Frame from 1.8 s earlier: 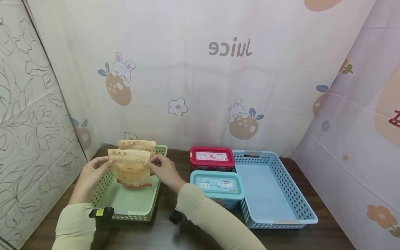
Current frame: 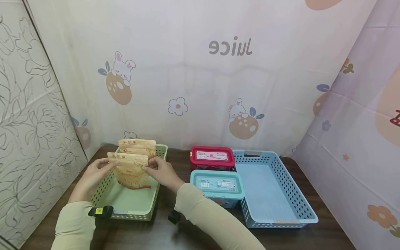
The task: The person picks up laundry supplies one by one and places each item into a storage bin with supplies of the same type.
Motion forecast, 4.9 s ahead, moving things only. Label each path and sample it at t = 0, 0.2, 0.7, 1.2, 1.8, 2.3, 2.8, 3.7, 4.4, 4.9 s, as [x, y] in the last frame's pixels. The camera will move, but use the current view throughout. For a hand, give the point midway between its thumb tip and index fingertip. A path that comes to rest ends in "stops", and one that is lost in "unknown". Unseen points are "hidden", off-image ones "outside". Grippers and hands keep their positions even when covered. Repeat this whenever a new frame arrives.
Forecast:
right hand: [149, 168] [149, 167] [150, 165] [152, 162] [155, 160] [157, 158] [160, 159] [182, 164] [199, 169] [211, 171]

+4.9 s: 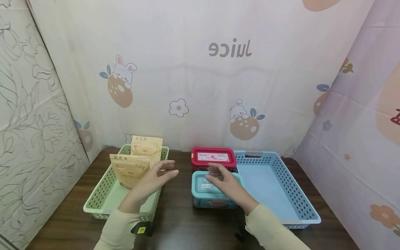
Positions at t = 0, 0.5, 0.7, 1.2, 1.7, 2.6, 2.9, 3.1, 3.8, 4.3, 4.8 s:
teal laundry pod box: [217, 190] [217, 190] [217, 190] [217, 190] [217, 190] [217, 190] [217, 190] [217, 190] [217, 190] [212, 190] [206, 191]
left hand: [182, 168] [195, 170] [198, 171] [200, 174] [202, 176] [202, 180] [202, 180] [202, 180] [200, 181] [195, 182] [189, 183]
right hand: [212, 172] [219, 173] [222, 174] [235, 175] [246, 178] [247, 183] [247, 184] [247, 184] [245, 184] [240, 185] [234, 185]

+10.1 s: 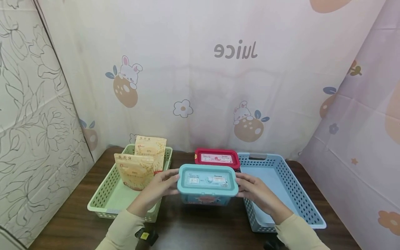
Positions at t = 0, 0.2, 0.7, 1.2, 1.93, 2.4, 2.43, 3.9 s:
teal laundry pod box: [208, 184] [209, 182] [211, 178] [215, 176] [232, 173] [250, 173] [252, 173] [277, 169]
left hand: [186, 174] [187, 173] [188, 167] [192, 165] [210, 162] [227, 164] [228, 164] [257, 159]
right hand: [241, 177] [242, 175] [245, 172] [250, 169] [267, 168] [285, 167] [286, 167] [310, 166]

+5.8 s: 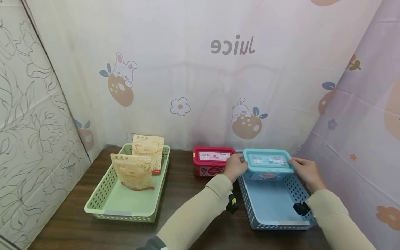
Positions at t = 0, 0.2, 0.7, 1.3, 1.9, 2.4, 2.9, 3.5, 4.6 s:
left hand: [253, 159] [255, 162] [255, 165] [255, 163] [255, 161] [257, 161] [259, 158] [256, 156] [222, 146]

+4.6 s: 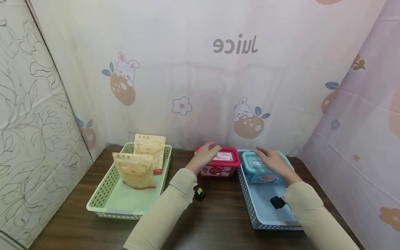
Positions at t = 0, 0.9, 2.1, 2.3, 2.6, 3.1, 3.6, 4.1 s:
red laundry pod box: [217, 161] [217, 161] [218, 161] [217, 161] [217, 162] [217, 162] [215, 165] [213, 170]
left hand: [223, 145] [208, 143] [204, 153] [203, 154] [203, 155] [203, 156] [201, 159] [199, 162]
right hand: [262, 149] [245, 149] [241, 154] [241, 155] [242, 156] [242, 158] [240, 160] [238, 162]

